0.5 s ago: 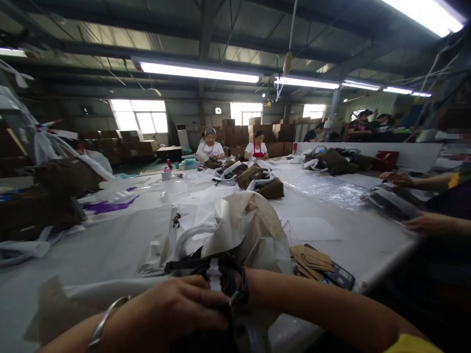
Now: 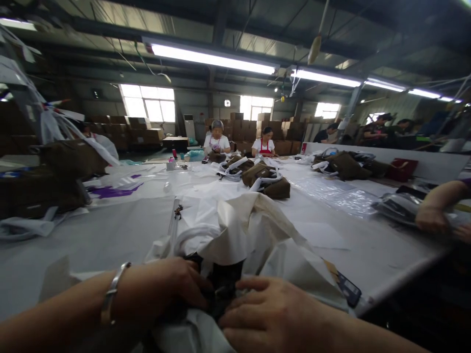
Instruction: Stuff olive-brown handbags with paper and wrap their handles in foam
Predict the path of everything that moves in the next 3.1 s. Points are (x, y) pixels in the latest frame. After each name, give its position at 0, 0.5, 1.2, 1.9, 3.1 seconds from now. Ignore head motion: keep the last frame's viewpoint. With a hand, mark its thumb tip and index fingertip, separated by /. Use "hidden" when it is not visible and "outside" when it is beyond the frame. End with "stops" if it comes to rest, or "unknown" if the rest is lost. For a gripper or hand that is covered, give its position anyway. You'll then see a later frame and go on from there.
olive-brown handbag with white-wrapped handles: (217, 294) (206, 294) (207, 294) (208, 309) (168, 325)
large grey-beige stuffing paper: (239, 265) (217, 284) (214, 288) (211, 289) (189, 251)
left hand: (199, 311)/(205, 327) (176, 317)/(199, 300) (189, 332)/(218, 287) (201, 283)/(195, 298) (133, 287)/(149, 270)
right hand: (230, 331)/(227, 334) (223, 270)/(213, 244) (233, 276)/(226, 277) (224, 239)/(224, 245) (167, 324)/(125, 295)

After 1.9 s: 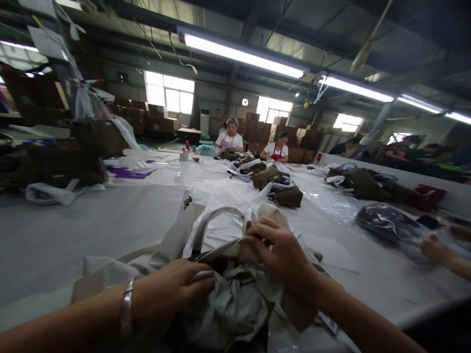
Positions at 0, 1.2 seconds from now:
olive-brown handbag with white-wrapped handles: (224, 309) (187, 317)
large grey-beige stuffing paper: (228, 289) (207, 246)
left hand: (218, 281)/(209, 294) (149, 271)/(163, 257)
right hand: (245, 241)/(244, 246) (183, 316)/(149, 279)

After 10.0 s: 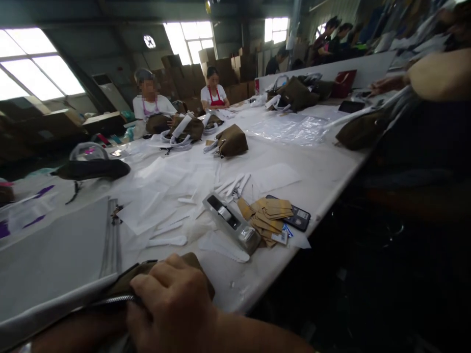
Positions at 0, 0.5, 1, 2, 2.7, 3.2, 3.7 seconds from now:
olive-brown handbag with white-wrapped handles: (125, 314) (149, 296) (124, 333) (100, 348) outside outside hidden
right hand: (121, 311)/(135, 304) (137, 298)/(145, 299) (163, 260)/(161, 257) (170, 269)/(175, 255) (198, 240)/(212, 229) (165, 317)/(166, 285) unknown

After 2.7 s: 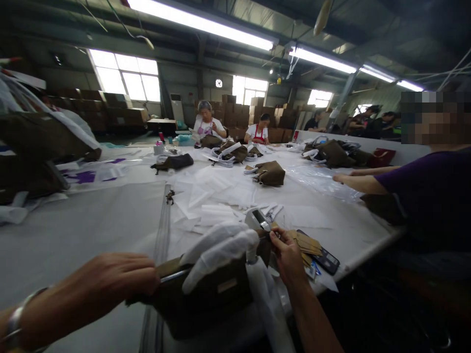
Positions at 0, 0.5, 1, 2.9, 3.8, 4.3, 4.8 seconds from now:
olive-brown handbag with white-wrapped handles: (206, 294) (198, 311) (205, 341) (173, 268) (196, 298) (194, 295) (193, 289)
white serrated handle tie strip: hidden hidden hidden (247, 253) (238, 271) (223, 284) (215, 262)
right hand: (267, 232)/(270, 230) (271, 258)/(271, 241) (244, 293)/(236, 292) (251, 255)/(249, 254) (231, 261)/(223, 279) (236, 255)/(221, 270) (233, 251)/(227, 241)

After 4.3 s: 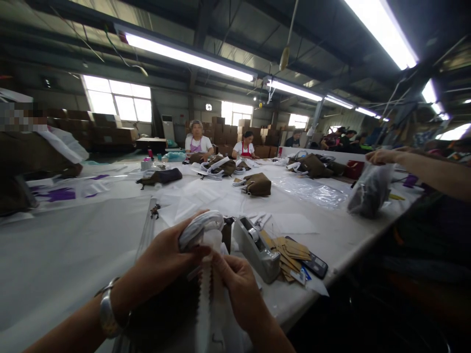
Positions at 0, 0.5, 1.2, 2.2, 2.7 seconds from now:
olive-brown handbag with white-wrapped handles: (173, 299) (173, 293) (166, 303) (155, 311) (157, 317)
white serrated handle tie strip: (205, 284) (198, 264) (208, 258) (184, 215) (185, 219)
left hand: (211, 246)/(206, 214) (209, 237)/(199, 227) (187, 221)/(192, 220) (186, 211)/(187, 201) (186, 215)/(189, 196)
right hand: (219, 253)/(204, 272) (217, 251)/(211, 243) (192, 232)/(190, 250) (186, 221)/(184, 225) (183, 221)/(184, 223)

